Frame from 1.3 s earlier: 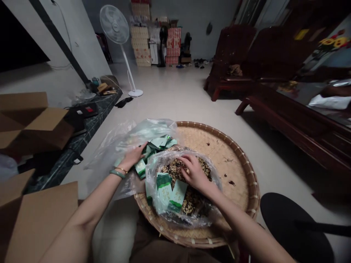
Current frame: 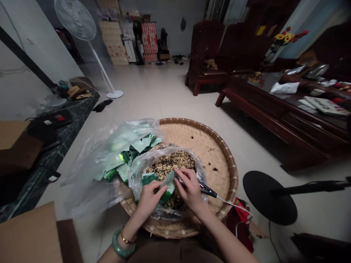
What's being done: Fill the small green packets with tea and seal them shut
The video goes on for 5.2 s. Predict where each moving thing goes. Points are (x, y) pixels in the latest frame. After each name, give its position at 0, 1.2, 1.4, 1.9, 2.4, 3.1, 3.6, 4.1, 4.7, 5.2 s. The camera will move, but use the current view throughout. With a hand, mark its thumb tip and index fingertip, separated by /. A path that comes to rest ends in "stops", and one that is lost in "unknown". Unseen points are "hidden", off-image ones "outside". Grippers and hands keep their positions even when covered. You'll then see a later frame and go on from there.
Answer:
small green tea packet: (167, 187) (172, 187) (171, 188) (169, 189) (171, 187) (172, 183) (164, 182) (161, 181) (161, 181) (167, 181)
left hand: (166, 186)/(169, 185) (170, 190)/(172, 188) (170, 190)/(172, 189) (170, 189)/(172, 187) (166, 189)/(167, 188) (168, 192)/(171, 176) (162, 184)/(163, 172) (160, 185)/(159, 173) (161, 184)/(159, 171) (166, 185)/(164, 170)
right hand: (178, 179)/(174, 169) (179, 179)/(179, 170) (178, 180)/(176, 171) (179, 180)/(176, 179) (174, 189)/(171, 192) (172, 183)/(163, 186) (176, 163)/(174, 166) (158, 167)/(157, 161) (177, 159)/(174, 161) (192, 152)/(181, 157)

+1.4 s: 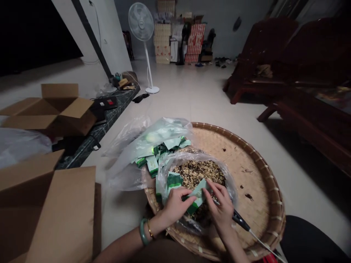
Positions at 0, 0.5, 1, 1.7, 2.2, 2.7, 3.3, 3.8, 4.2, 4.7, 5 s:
small green tea packet: (197, 196) (196, 196) (197, 195) (202, 191) (191, 186) (188, 185) (188, 184) (194, 186) (191, 186) stops
left hand: (195, 197)/(197, 197) (195, 196)/(197, 195) (192, 194)/(192, 194) (193, 198)/(201, 184) (187, 188)/(191, 176) (185, 188)/(188, 176) (187, 187)/(187, 173) (191, 190)/(192, 174) (192, 189)/(191, 170) (192, 189)/(189, 170) (192, 191)/(190, 173)
right hand: (206, 190)/(206, 180) (209, 192)/(206, 189) (201, 199)/(197, 200) (204, 192)/(190, 190) (207, 172)/(205, 174) (184, 168)/(184, 162) (208, 167)/(204, 168) (234, 167)/(219, 168) (226, 172)/(205, 171) (214, 184)/(198, 170) (210, 183)/(197, 166)

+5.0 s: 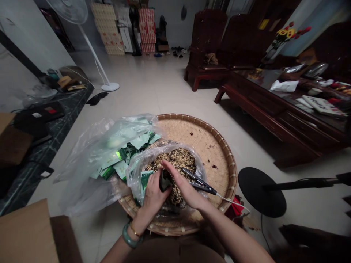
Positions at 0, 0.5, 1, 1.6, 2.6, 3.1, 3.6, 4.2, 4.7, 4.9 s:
small green tea packet: (165, 181) (164, 184) (165, 185) (164, 182) (163, 179) (161, 183) (167, 183) (169, 190) (171, 197) (171, 194)
left hand: (168, 183)/(162, 167) (165, 185)/(165, 168) (168, 188)/(167, 175) (167, 186)/(162, 175) (167, 182)/(162, 172) (167, 184)/(159, 174) (166, 178)/(167, 179) (172, 182)/(172, 184) (182, 192)/(179, 189) (180, 189)/(179, 185)
right hand: (175, 173)/(163, 160) (168, 185)/(169, 185) (170, 181)/(166, 183) (169, 160)/(158, 155) (172, 172)/(166, 165) (169, 184)/(165, 174) (175, 181)/(171, 167) (173, 181)/(175, 181) (174, 181)/(176, 184) (186, 177)/(184, 171)

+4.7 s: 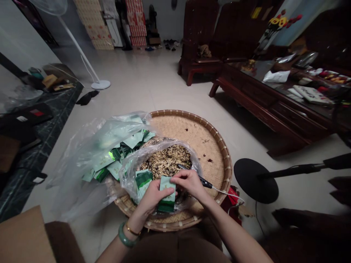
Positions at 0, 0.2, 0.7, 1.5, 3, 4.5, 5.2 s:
small green tea packet: (167, 194) (167, 192) (163, 190) (166, 191) (167, 185) (164, 178) (168, 189)
black handheld heat sealer: (202, 180) (191, 177) (192, 172) (189, 169) (179, 169) (190, 167) (192, 173)
left hand: (177, 189)/(175, 186) (175, 186)/(174, 182) (171, 183)/(167, 176) (176, 189)/(169, 180) (175, 182)/(172, 180) (165, 171)/(167, 170) (168, 174)/(167, 179)
right hand: (169, 179)/(171, 182) (181, 173)/(179, 168) (190, 178)/(188, 166) (186, 176)/(185, 163) (178, 175)/(175, 167) (189, 173)/(189, 165) (170, 176)/(171, 179)

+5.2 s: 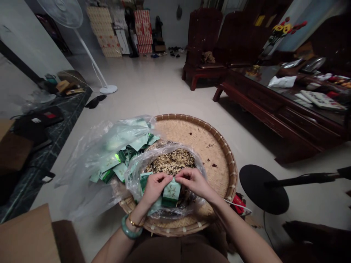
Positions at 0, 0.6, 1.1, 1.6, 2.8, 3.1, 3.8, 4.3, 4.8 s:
small green tea packet: (172, 192) (165, 163) (132, 150) stops
small green tea packet: (145, 182) (145, 182) (151, 188) (152, 188) (150, 189) (158, 181) (168, 186) (170, 186) (171, 183)
black handheld heat sealer: (196, 176) (199, 183) stops
left hand: (173, 177)/(172, 182) (159, 169)/(164, 166) (151, 184)/(154, 174) (149, 187)/(153, 178) (149, 190)/(155, 189) (151, 181)/(150, 180) (165, 187)/(166, 182) (163, 182)/(166, 181) (165, 188)/(168, 175)
right hand: (174, 179)/(175, 182) (168, 151)/(173, 149) (159, 183)/(157, 182) (160, 200)/(158, 192) (159, 202)/(158, 197) (172, 177)/(169, 176) (174, 176)/(175, 179) (171, 188)/(166, 192) (171, 178)/(164, 186)

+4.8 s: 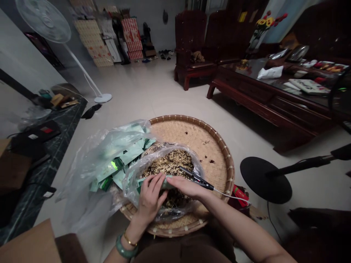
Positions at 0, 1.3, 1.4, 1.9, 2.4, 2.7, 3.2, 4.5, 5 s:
small green tea packet: (166, 183) (148, 181) (142, 177) (136, 176) (141, 176) (142, 175) (146, 180) (156, 185) (159, 178)
left hand: (163, 190)/(164, 177) (150, 181)/(147, 173) (146, 176)/(143, 170) (141, 173)/(139, 169) (145, 175)/(143, 171) (146, 176)/(144, 171) (152, 180)/(148, 170) (157, 189)/(164, 190) (159, 184)/(164, 184)
right hand: (166, 179)/(161, 188) (157, 151)/(156, 150) (152, 157)/(153, 155) (161, 188)/(147, 170) (158, 175)/(151, 170) (152, 184)/(147, 173) (160, 161)/(158, 161) (174, 159)/(169, 161) (181, 156)/(177, 157)

